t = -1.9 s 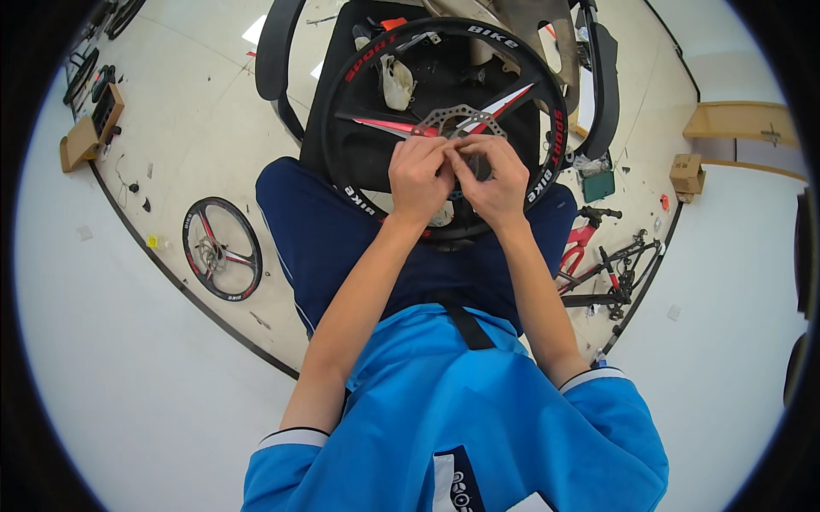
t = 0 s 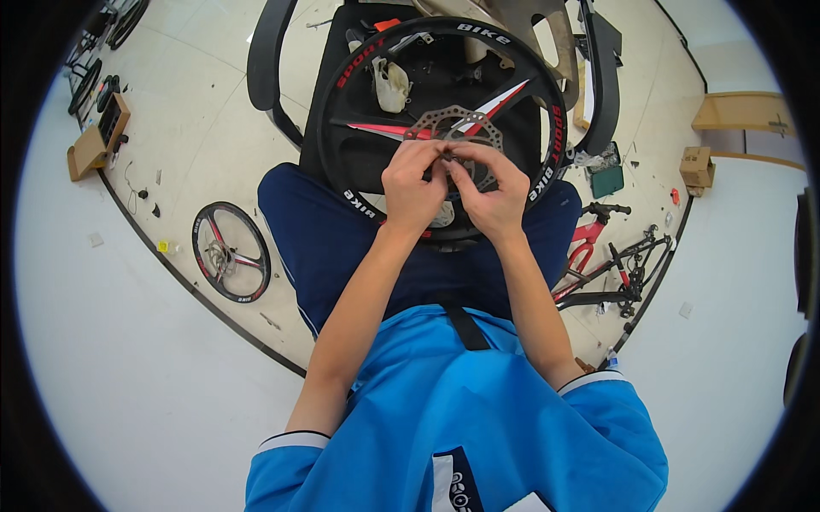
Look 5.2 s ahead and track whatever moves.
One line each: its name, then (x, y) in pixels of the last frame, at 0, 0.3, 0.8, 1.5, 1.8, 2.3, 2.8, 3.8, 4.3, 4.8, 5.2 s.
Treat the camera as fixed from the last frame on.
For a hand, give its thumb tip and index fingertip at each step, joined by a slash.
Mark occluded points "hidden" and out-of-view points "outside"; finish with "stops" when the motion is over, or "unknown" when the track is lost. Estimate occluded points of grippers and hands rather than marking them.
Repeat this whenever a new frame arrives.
small metal wrench: hidden hidden (460, 145) (457, 132) (452, 133) (427, 124) (467, 126) (474, 137) (474, 139) (441, 118) (434, 118)
left hand: (437, 159)/(446, 143) (439, 158)/(448, 143) (440, 157)/(437, 141) (444, 151)/(444, 140) (446, 153)/(441, 147) (448, 153)/(441, 153) (451, 148)/(444, 143) (442, 148)/(440, 138) (438, 158)/(439, 149) (436, 149)/(430, 145) (440, 146)/(430, 145)
right hand: (452, 167)/(456, 151) (454, 167)/(453, 151) (473, 151)/(476, 139) (472, 145)/(467, 136) (470, 132)/(463, 121) (425, 104)/(413, 101) (492, 109)/(486, 98) (504, 148)/(501, 139) (502, 146)/(499, 136) (452, 101)/(445, 92) (441, 95)/(434, 87)

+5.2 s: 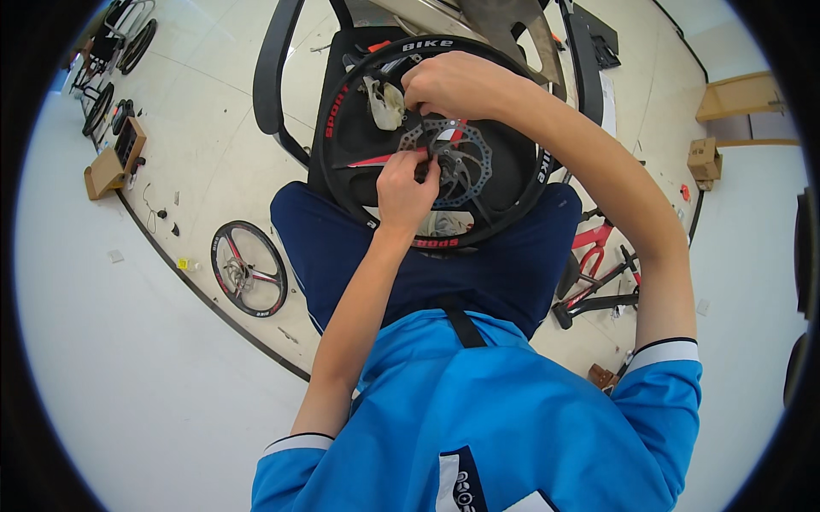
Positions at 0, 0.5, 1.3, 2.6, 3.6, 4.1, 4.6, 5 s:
small metal wrench: (425, 132) (417, 133) (441, 134) (461, 136) (465, 187) (486, 178) (509, 167) (475, 185)
left hand: (434, 158)/(424, 158) (436, 160)/(427, 161) (434, 161)/(427, 163) (441, 162)/(444, 151) (428, 118)/(416, 130) (439, 117)/(422, 134) (423, 128)/(409, 118) (443, 174)/(436, 153)
right hand: (429, 110)/(422, 103) (420, 112)/(412, 108) (463, 115)/(453, 109) (476, 138)/(483, 126) (468, 193)/(476, 199) (489, 187)/(487, 177) (512, 177)/(516, 167) (473, 190)/(479, 184)

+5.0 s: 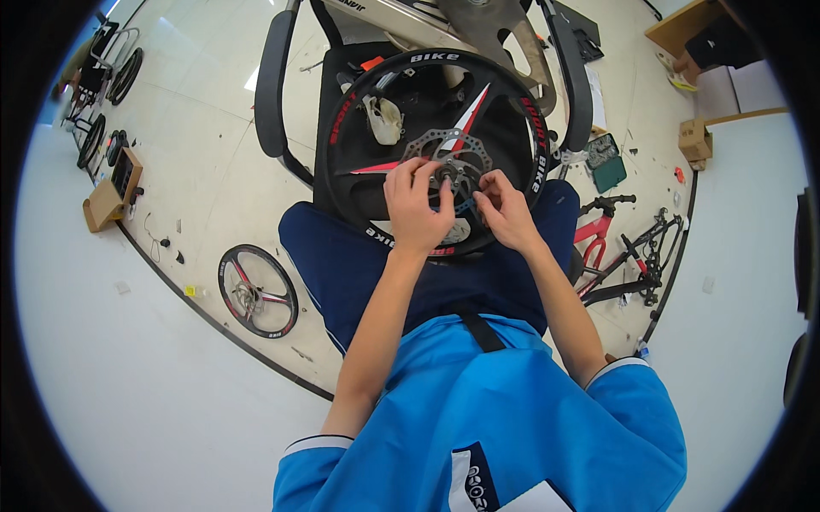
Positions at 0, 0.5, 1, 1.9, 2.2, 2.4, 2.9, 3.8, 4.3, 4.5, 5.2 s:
small metal wrench: (477, 191) (468, 185) (463, 186) (472, 178) (468, 143) (437, 157) (439, 155) (469, 187) (460, 192) (462, 190) (468, 181)
left hand: (445, 183)/(437, 164) (456, 180)/(457, 167) (458, 177)/(461, 168) (454, 182)/(460, 171) (460, 177)/(455, 173) (462, 179)/(454, 172) (467, 185)/(462, 177) (442, 169)/(447, 161) stops
right hand: (475, 196)/(480, 190) (468, 192)/(474, 188) (461, 192)/(467, 197) (473, 189)/(491, 195) (472, 121)/(469, 123) (415, 144)/(418, 141) (428, 126)/(434, 132) (490, 192)/(483, 195) (464, 206)/(458, 215) (469, 204)/(463, 213) (479, 191)/(479, 200)

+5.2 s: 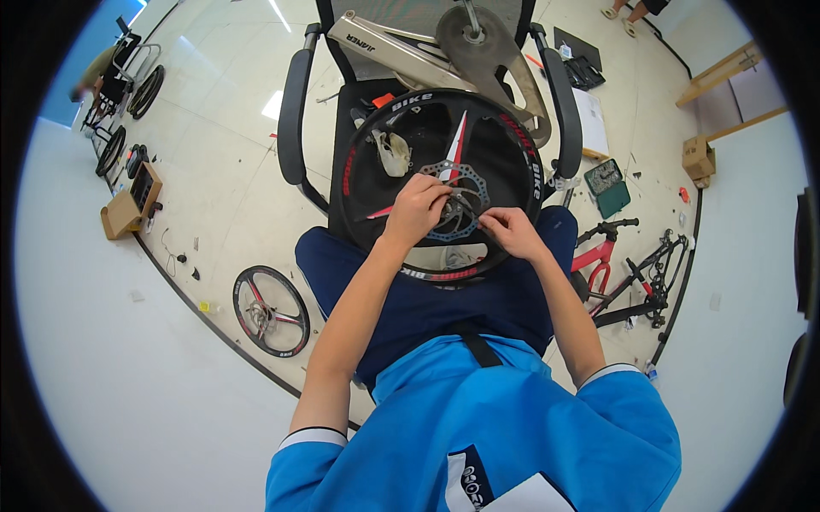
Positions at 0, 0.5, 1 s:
left hand: (445, 198)/(448, 191) (434, 147)/(433, 151) (444, 157)/(436, 174)

